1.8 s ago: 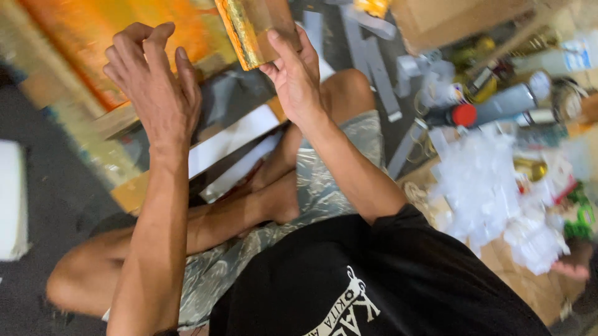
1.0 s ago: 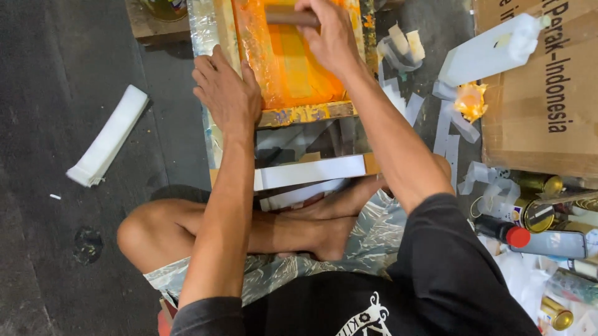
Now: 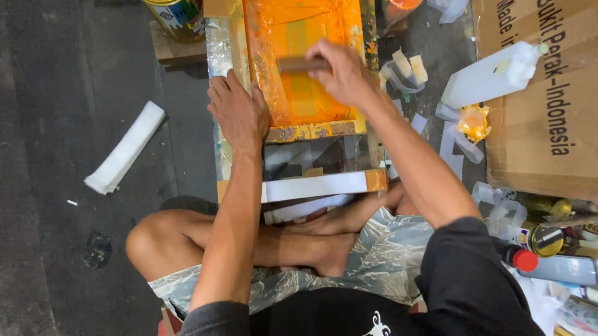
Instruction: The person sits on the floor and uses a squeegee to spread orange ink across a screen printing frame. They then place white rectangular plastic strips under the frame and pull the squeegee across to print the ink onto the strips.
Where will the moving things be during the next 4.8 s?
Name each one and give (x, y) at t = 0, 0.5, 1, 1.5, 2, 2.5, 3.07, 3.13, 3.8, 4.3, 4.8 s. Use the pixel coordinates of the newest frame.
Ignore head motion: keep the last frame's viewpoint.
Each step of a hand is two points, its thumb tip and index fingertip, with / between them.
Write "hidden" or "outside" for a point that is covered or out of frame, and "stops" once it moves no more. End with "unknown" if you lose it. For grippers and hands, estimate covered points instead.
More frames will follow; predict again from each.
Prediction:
wooden squeegee: (305, 65) (304, 67) (307, 99) (297, 23) (311, 111) (299, 6) (304, 119) (301, 106) (301, 93) (295, 29) (298, 110)
right hand: (315, 71)/(310, 61) (312, 72)/(305, 57) (318, 100)/(313, 90) (308, 32)/(310, 19) (322, 116)/(317, 103) (307, 18)/(312, 8) (318, 115)/(313, 101) (315, 105)/(311, 90) (314, 98)/(313, 87) (307, 35)/(307, 25) (319, 114)/(313, 101)

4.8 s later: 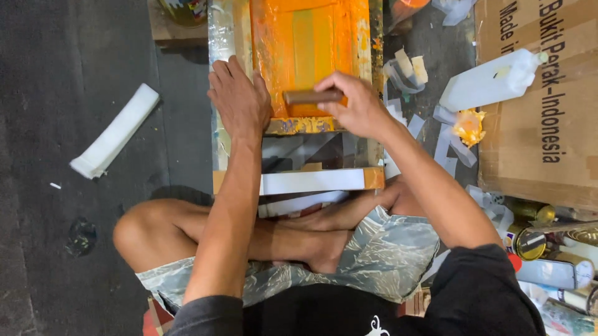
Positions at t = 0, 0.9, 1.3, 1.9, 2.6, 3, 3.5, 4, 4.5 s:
wooden squeegee: (313, 97) (313, 96) (355, 69) (368, 77) stops
wooden screen printing frame with orange ink: (306, 50) (305, 50) (301, 41) (301, 47) (310, 19) (302, 43) (310, 37) stops
translucent white plastic strip: hidden hidden hidden hidden (304, 95) (373, 180) (302, 121) (106, 142) (106, 140)
left hand: (254, 73)/(237, 64) (254, 73)/(236, 63) (250, 83)/(236, 77) (266, 132)/(238, 103) (256, 51)/(215, 18) (267, 119)/(234, 96) (233, 146)/(230, 132) (76, 178)/(113, 163) (68, 169)/(80, 172)
right hand: (323, 106)/(318, 93) (324, 103)/(319, 93) (358, 84)/(370, 74) (367, 149)/(371, 142) (311, 149)/(303, 142) (421, 152)/(441, 144) (350, 117)/(380, 112) (158, 165)/(164, 138) (129, 101)/(136, 100)

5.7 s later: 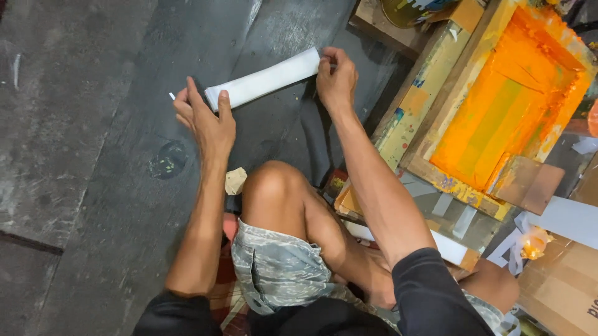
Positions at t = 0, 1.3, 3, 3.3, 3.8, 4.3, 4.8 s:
left hand: (222, 93)/(188, 79) (398, 230)/(409, 210) (395, 218)/(412, 195) (390, 216)/(398, 190) (389, 210)/(398, 195) (421, 217)/(417, 216) (444, 235)/(435, 237)
right hand: (328, 59)/(322, 52) (450, 238)/(453, 230) (442, 218)/(471, 209) (448, 223)/(451, 218) (430, 213)/(432, 199) (423, 220)/(433, 209) (436, 233)/(440, 231)

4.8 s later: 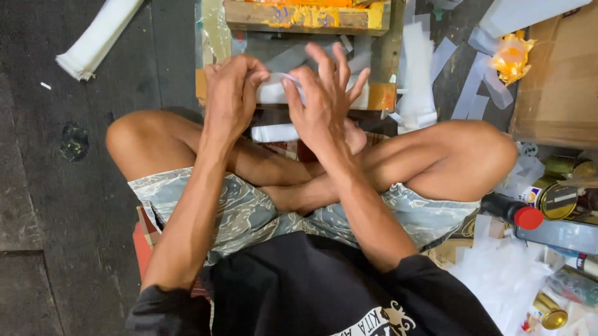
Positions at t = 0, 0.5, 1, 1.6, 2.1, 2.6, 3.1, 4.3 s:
translucent white plastic strip: (278, 82) (313, 60) (354, 72) (382, 57) (380, 51) (389, 40) (388, 48) (400, 61)
left hand: (260, 69)/(262, 79) (245, 82)/(250, 79) (341, 86)/(343, 100) (340, 90)/(348, 97) (337, 87)/(348, 85) (344, 83)/(347, 79) (348, 92)/(342, 81) (344, 100)/(347, 123)
right hand: (287, 82)/(293, 79) (358, 69)/(360, 59) (351, 77)/(348, 73) (380, 58)/(361, 61) (378, 60)/(363, 53) (370, 60)/(361, 38) (366, 63)/(362, 38) (373, 57)/(360, 57)

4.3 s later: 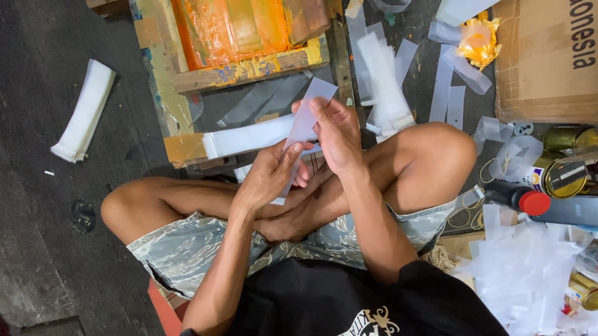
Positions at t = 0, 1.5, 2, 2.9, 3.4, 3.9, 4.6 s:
wooden screen printing frame with orange ink: (243, 34) (243, 34) (243, 34) outside (187, 60) (229, 80) (211, 80)
translucent white plastic strip: (301, 135) (303, 113) (271, 146) (145, 92) (145, 92) hidden hidden
left hand: (298, 142)/(310, 159) (214, 114)/(216, 107) (205, 97)/(179, 75) (126, 23)/outside (154, 67)/(139, 47) (198, 85)/(169, 74) (184, 119)/(181, 104)
right hand: (310, 101)/(300, 102) (307, 106)/(302, 92) (297, 124)/(290, 109) (266, 88)/(275, 67) (288, 94)/(282, 81) (356, 84)/(359, 65) (355, 81)/(358, 71)

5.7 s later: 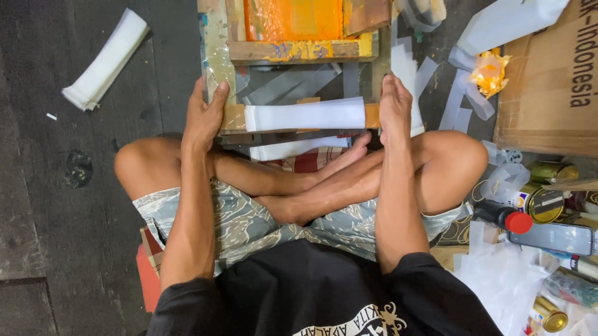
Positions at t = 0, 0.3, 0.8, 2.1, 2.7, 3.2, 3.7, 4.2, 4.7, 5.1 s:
wooden screen printing frame with orange ink: (301, 24) (301, 24) (301, 24) outside outside outside outside outside outside outside
glass-topped wooden printing table: (299, 79) (301, 80) (301, 38) stops
left hand: (225, 80)/(213, 72) (225, 78)/(194, 61) (248, 67)/(230, 45) outside outside outside outside outside outside (236, 26)/(220, 10)
right hand: (390, 77)/(387, 73) (390, 77)/(388, 74) (386, 79)/(392, 66) (306, 72)/(301, 61) (312, 71)/(307, 68) (316, 69)/(309, 65) (318, 67)/(310, 64) (316, 69)/(307, 63) (320, 70)/(311, 64) (322, 83)/(311, 75)

